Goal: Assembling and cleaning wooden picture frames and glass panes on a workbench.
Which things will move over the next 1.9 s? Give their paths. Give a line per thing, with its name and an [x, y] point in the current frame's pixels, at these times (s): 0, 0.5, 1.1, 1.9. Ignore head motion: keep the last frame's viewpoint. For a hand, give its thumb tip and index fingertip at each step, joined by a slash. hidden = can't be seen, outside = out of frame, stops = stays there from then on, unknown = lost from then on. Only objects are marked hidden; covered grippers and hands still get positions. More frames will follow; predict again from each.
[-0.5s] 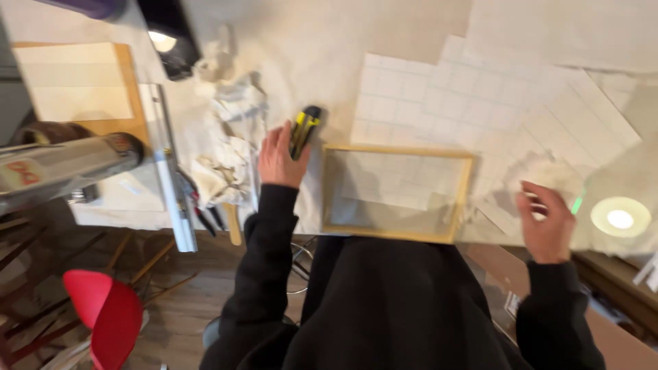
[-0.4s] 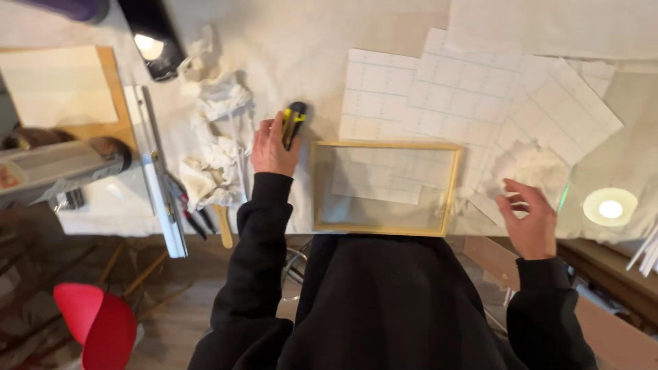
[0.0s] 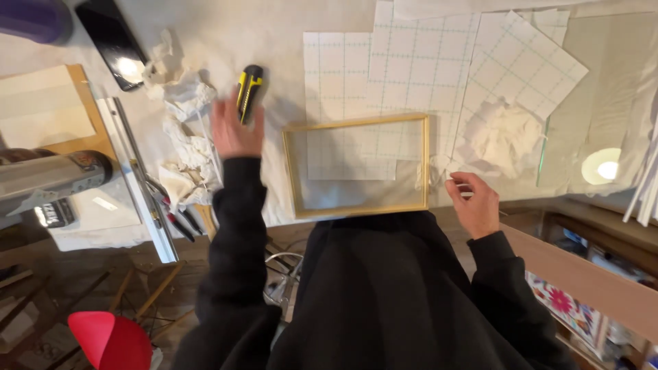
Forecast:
wooden picture frame with glass: [358, 166] [356, 169] [356, 168] [375, 142]
left hand: [261, 110]/[236, 89] [285, 184]/[281, 175] [284, 182]/[282, 176] [300, 161]/[293, 149]
right hand: [449, 183]/[453, 175] [435, 181]/[436, 166] [431, 176]/[433, 170] [454, 154]/[455, 148]

